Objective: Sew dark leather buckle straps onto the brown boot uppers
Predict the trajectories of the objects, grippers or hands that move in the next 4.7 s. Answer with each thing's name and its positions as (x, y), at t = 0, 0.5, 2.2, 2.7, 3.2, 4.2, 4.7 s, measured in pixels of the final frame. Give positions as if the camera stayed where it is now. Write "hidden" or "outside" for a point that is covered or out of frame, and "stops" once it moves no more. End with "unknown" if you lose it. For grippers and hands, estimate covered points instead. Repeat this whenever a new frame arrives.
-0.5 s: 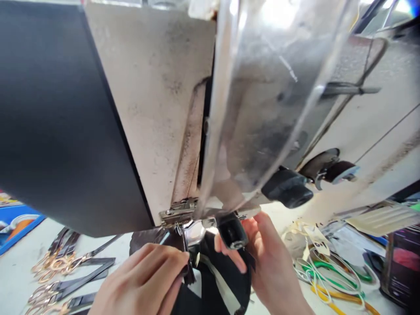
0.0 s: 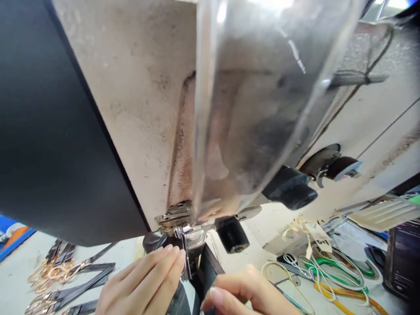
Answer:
dark brown leather boot upper: (200, 292) (189, 297) (187, 300) (192, 289) (201, 284) (210, 259) (200, 263)
dark leather buckle strap: hidden (183, 261) (179, 249) (183, 251) (186, 246) hidden hidden

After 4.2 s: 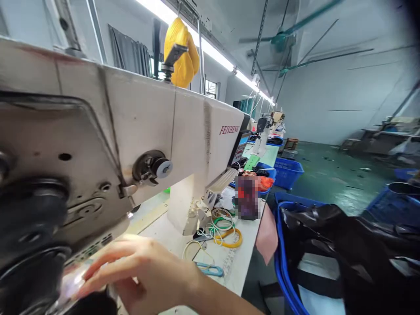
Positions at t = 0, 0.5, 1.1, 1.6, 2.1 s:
dark brown leather boot upper: (93, 304) outside outside outside outside

